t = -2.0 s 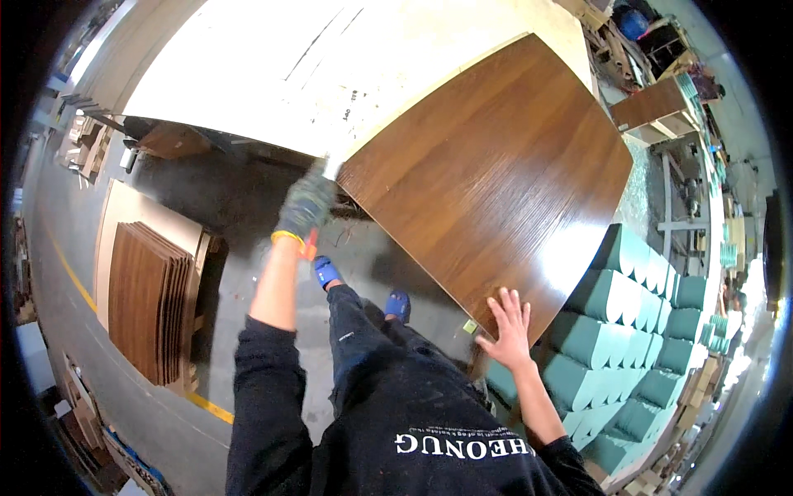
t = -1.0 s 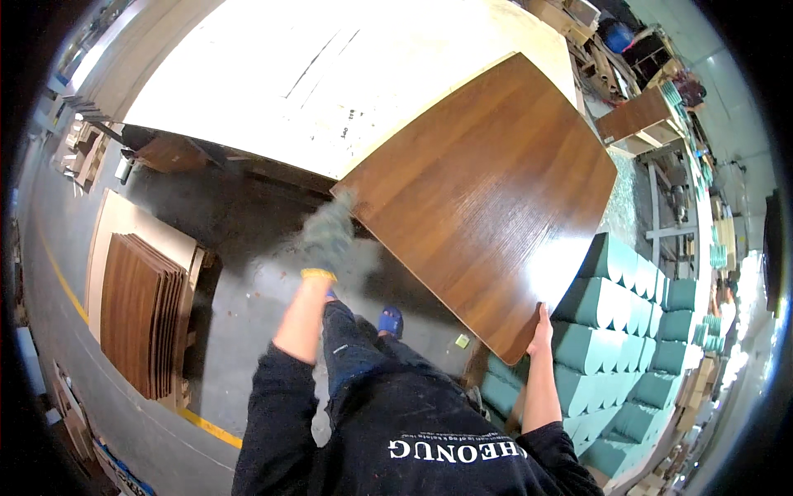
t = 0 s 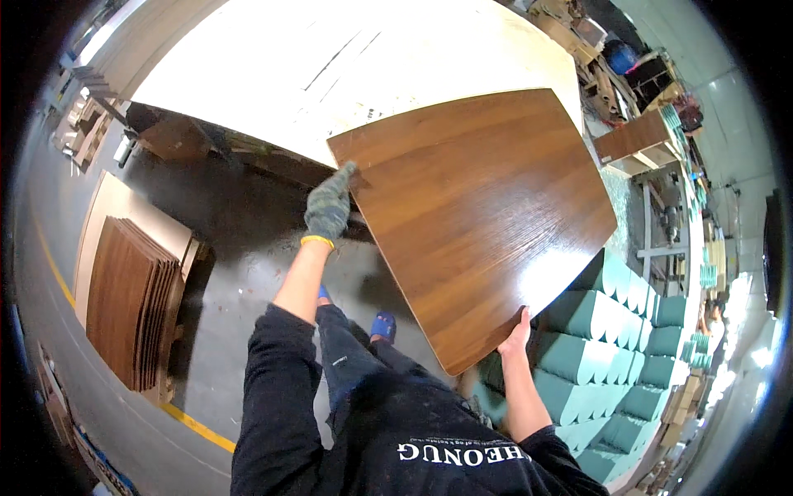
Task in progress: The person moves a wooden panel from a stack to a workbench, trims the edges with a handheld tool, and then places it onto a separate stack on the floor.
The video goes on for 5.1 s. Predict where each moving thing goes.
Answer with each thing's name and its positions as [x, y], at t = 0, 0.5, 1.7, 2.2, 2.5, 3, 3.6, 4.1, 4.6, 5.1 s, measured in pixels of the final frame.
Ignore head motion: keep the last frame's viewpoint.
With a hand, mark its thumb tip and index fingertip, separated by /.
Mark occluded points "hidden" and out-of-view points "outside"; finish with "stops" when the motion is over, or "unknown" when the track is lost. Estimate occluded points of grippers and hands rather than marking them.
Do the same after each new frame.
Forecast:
brown wood-grain panel: [481, 213] [467, 195] [464, 202] [454, 189] [446, 183] [443, 185] [430, 184] [429, 181] [434, 185] [425, 165]
orange utility knife: [334, 368] [303, 382] [290, 359] [296, 314] [242, 302] hidden hidden hidden hidden [357, 373]
left hand: [343, 192]/[351, 170] [353, 370]/[369, 351] [338, 348]/[355, 325] [300, 269]/[299, 251] [297, 276]/[306, 257] [304, 271]/[300, 243] [256, 218]/[250, 195] [349, 241]/[343, 214] [344, 229]/[349, 204] [401, 339]/[389, 323]
right hand: [526, 307]/[510, 299] [467, 292]/[451, 288] [493, 286]/[492, 285] [499, 285]/[488, 286] [485, 281]/[473, 289] [552, 290]/[544, 292] [580, 338]/[564, 335] [527, 324]/[525, 320] [524, 298]/[504, 293] [464, 271]/[452, 270]

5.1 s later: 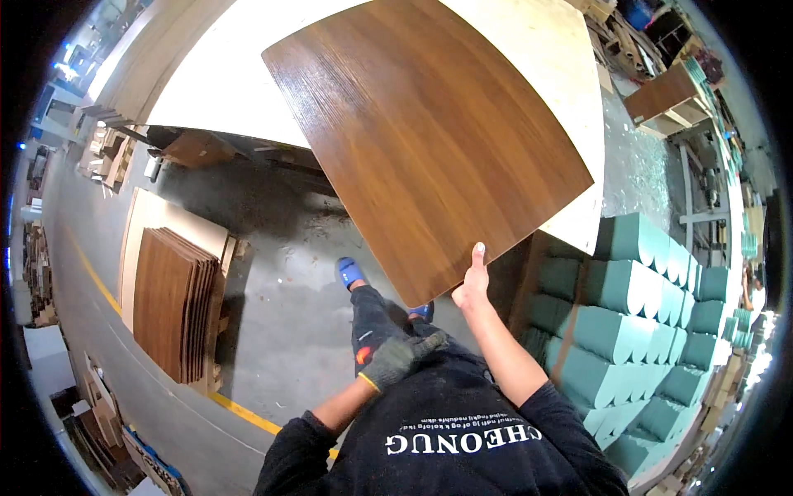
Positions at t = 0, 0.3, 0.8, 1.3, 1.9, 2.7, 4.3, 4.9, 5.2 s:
brown wood-grain panel: [428, 136] [420, 138] [416, 138] [379, 165] [390, 148] [424, 143] [362, 126] [367, 127] [378, 124]
orange utility knife: [365, 355] [358, 357] [347, 359] [338, 362] [281, 284] hidden hidden hidden [342, 328]
left hand: [408, 319]/[397, 302] [337, 220]/[338, 195] [385, 338]/[380, 318] [299, 334]/[293, 326] [253, 248]/[249, 234] [263, 265]/[278, 244] [283, 215]/[278, 191] [304, 247]/[302, 228] [376, 291]/[377, 269]
right hand: [476, 243]/[468, 242] [500, 233]/[498, 228] [488, 237]/[492, 233] [567, 271]/[546, 272] [512, 268]/[515, 275] [542, 252]/[541, 263] [415, 207]/[429, 211] [416, 202]/[439, 209] [414, 199]/[438, 202]

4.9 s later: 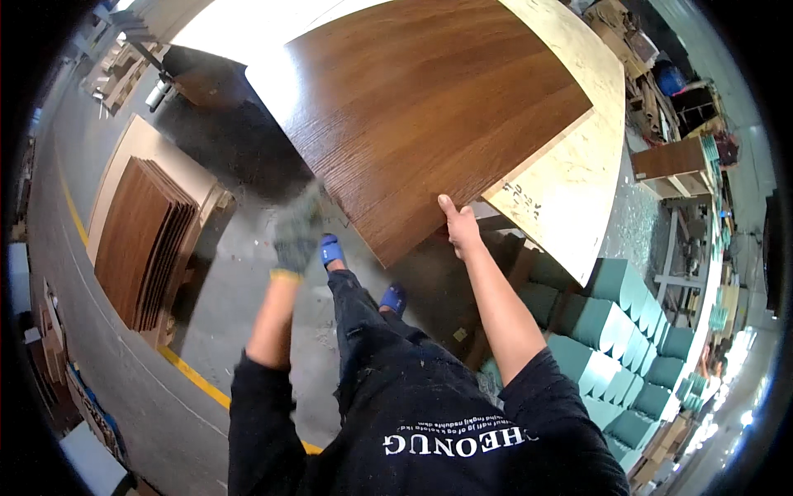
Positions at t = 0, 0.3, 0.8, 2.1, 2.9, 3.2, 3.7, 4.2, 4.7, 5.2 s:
brown wood-grain panel: [415, 112] [428, 113] [436, 84] [436, 84] [393, 45] outside outside outside outside outside
orange utility knife: hidden [340, 304] [317, 343] hidden [194, 101] [132, 103] [138, 69] [134, 47] [137, 38] [147, 35]
left hand: [320, 210]/[324, 189] [385, 274]/[392, 251] [309, 309]/[319, 304] [259, 87]/[257, 94] [202, 75]/[207, 71] [134, 80]/[136, 79] [143, 26]/[143, 29] [131, 20]/[126, 28] [137, 7]/[132, 15] [142, 9]/[139, 14]
right hand: [442, 198]/[457, 212] [444, 194]/[459, 205] [361, 233]/[375, 183] [390, 206]/[438, 220] [485, 151]/[495, 168] [437, 49]/[456, 64] outside outside stops

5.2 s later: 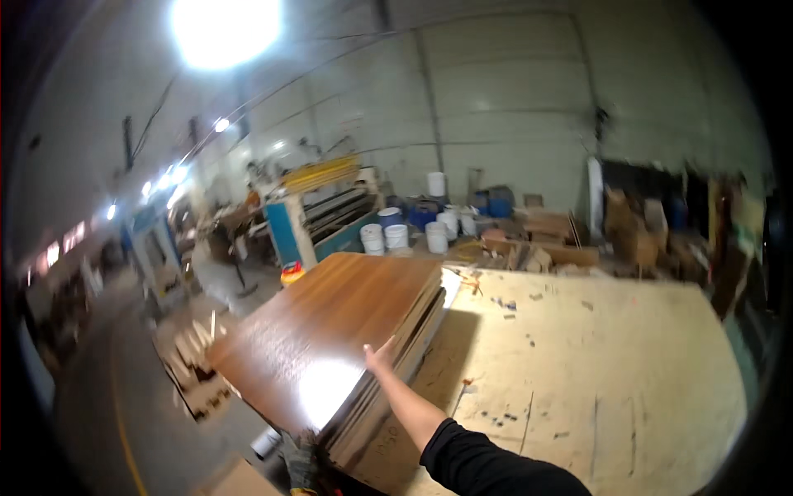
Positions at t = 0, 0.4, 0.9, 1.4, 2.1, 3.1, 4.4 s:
right hand: [366, 345]/[398, 336] [383, 334]/[413, 327] outside/[571, 484] outside/[586, 487] outside unknown

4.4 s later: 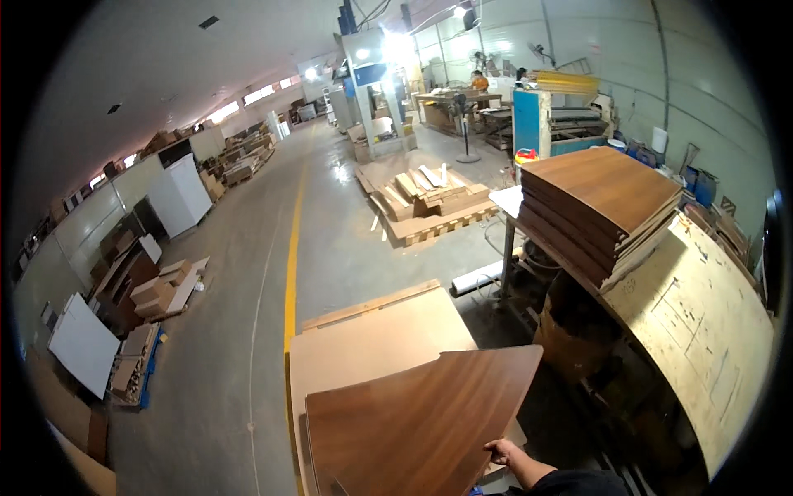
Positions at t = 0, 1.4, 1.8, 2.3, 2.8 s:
brown wood-grain panel: [415, 428] [517, 451] [600, 449] [639, 450] [708, 444]
left hand: [372, 433]/[367, 426] [443, 424]/[440, 414] [519, 459]/[515, 449] [561, 476]/[562, 468] outside
right hand: [483, 443]/[480, 445] outside outside unknown

